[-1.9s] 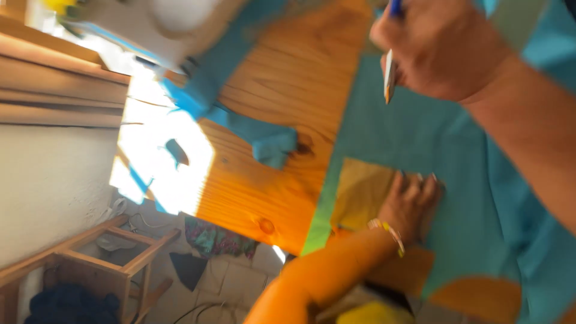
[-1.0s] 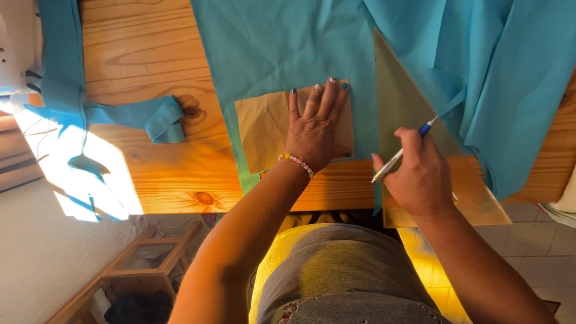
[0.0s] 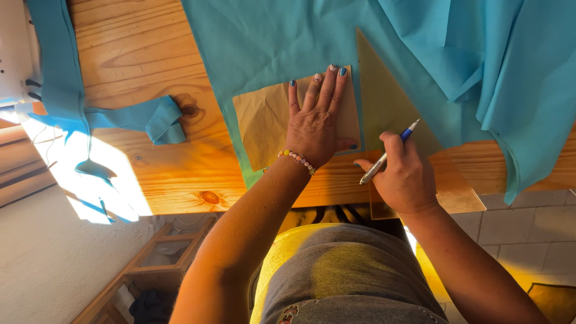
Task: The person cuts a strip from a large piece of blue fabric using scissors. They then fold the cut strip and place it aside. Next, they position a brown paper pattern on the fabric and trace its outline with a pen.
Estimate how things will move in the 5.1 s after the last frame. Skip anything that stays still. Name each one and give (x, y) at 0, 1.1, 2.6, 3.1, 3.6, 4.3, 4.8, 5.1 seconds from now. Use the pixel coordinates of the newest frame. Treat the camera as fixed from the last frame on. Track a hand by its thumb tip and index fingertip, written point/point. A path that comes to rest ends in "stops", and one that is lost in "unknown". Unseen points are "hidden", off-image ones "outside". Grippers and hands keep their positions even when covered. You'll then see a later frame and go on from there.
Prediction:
blue and silver pen: (390, 152) (432, 132) (382, 85) (382, 85) (382, 85) (388, 169) stops
translucent triangular set square: (396, 142) (441, 115) (431, 91) stops
right hand: (358, 165)/(384, 139) (393, 142)/(429, 117) (357, 73)/(362, 70) (358, 72)/(361, 70) (358, 72)/(361, 70) (364, 152)/(366, 148) stops

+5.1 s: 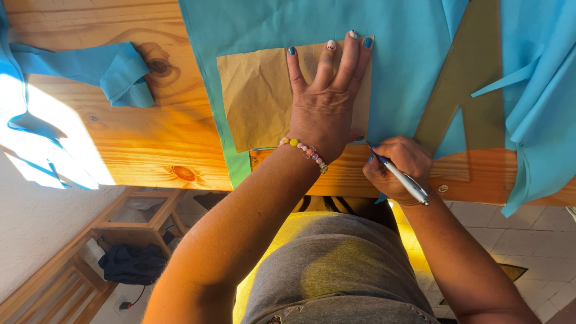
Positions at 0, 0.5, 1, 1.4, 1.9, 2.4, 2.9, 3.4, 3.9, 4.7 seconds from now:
blue and silver pen: (399, 175) (398, 175) (398, 175) (399, 175) (413, 138) (408, 130) (405, 129) (407, 130) (378, 136) (375, 135)
left hand: (352, 137)/(367, 46) (353, 139)/(366, 48) (355, 139)/(367, 48) (354, 137)/(367, 47) (355, 135)/(365, 48) (357, 134)/(365, 48) (357, 131)/(366, 48) (357, 135)/(366, 48) (357, 132)/(367, 46) (359, 135)/(364, 59)
right hand: (372, 153)/(376, 150) (372, 153)/(376, 150) (373, 153)/(376, 151) (372, 153)/(377, 150) (382, 116)/(386, 112) (378, 108)/(384, 102) (375, 107)/(382, 101) (379, 108)/(386, 101) (366, 113)/(365, 114) (357, 117)/(366, 115)

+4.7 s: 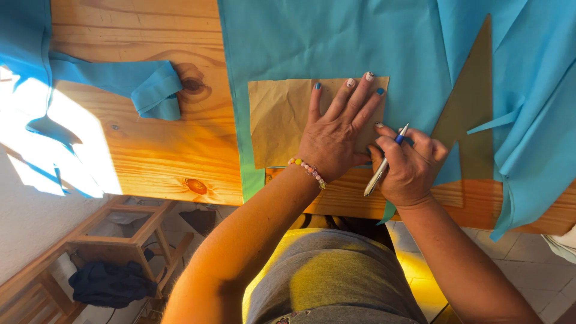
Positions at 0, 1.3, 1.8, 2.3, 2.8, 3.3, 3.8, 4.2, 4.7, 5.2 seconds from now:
blue and silver pen: (386, 160) (388, 161) (389, 160) (389, 161) (388, 161) (388, 163) (389, 162) (388, 162) (403, 154) (357, 99)
left hand: (367, 160)/(378, 95) (375, 164)/(375, 99) (368, 147)/(370, 101) (355, 156)/(354, 102) (349, 162)/(338, 98) (347, 163)/(338, 101) (351, 161)/(336, 102) (348, 159)/(335, 102) stops
right hand: (371, 143)/(379, 142) (371, 143)/(381, 143) (367, 148)/(381, 142) (366, 147)/(381, 142) (367, 148)/(381, 142) (366, 149)/(380, 144) (368, 147)/(381, 145) (367, 146)/(381, 146) (381, 145)/(386, 102) (329, 87)/(333, 83)

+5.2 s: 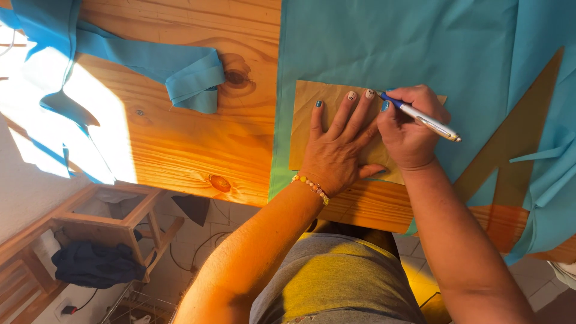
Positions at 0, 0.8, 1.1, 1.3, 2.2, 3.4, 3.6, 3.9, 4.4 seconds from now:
blue and silver pen: (418, 115) (416, 115) (416, 114) (442, 114) (407, 133) (402, 133) stops
left hand: (389, 171)/(387, 114) (390, 170)/(385, 115) (389, 171)/(386, 115) (389, 169)/(389, 113) (385, 169)/(393, 113) (353, 171)/(347, 108) (354, 170)/(344, 108) stops
right hand: (387, 99)/(392, 95) (386, 97)/(389, 95) (386, 97)/(389, 94) (409, 98)/(408, 93) (393, 123)/(399, 119) (389, 123)/(395, 124) (391, 126)/(395, 125) (390, 125)/(395, 124) (388, 122)/(395, 125)

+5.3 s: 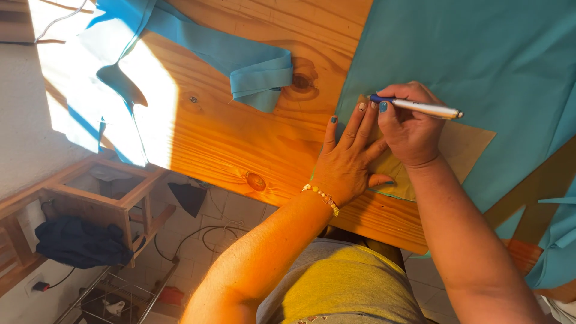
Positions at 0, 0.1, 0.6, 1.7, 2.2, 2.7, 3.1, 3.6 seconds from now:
blue and silver pen: (414, 106) (412, 107) (410, 107) (436, 117) (432, 117) (435, 117) (494, 147) (498, 153)
right hand: (383, 102)/(384, 93) (381, 101)/(382, 93) (381, 99)/(381, 94) (405, 106)/(406, 103) (404, 106)/(403, 102) (411, 106)/(410, 102) (467, 131)/(467, 128) (477, 135)/(471, 131)

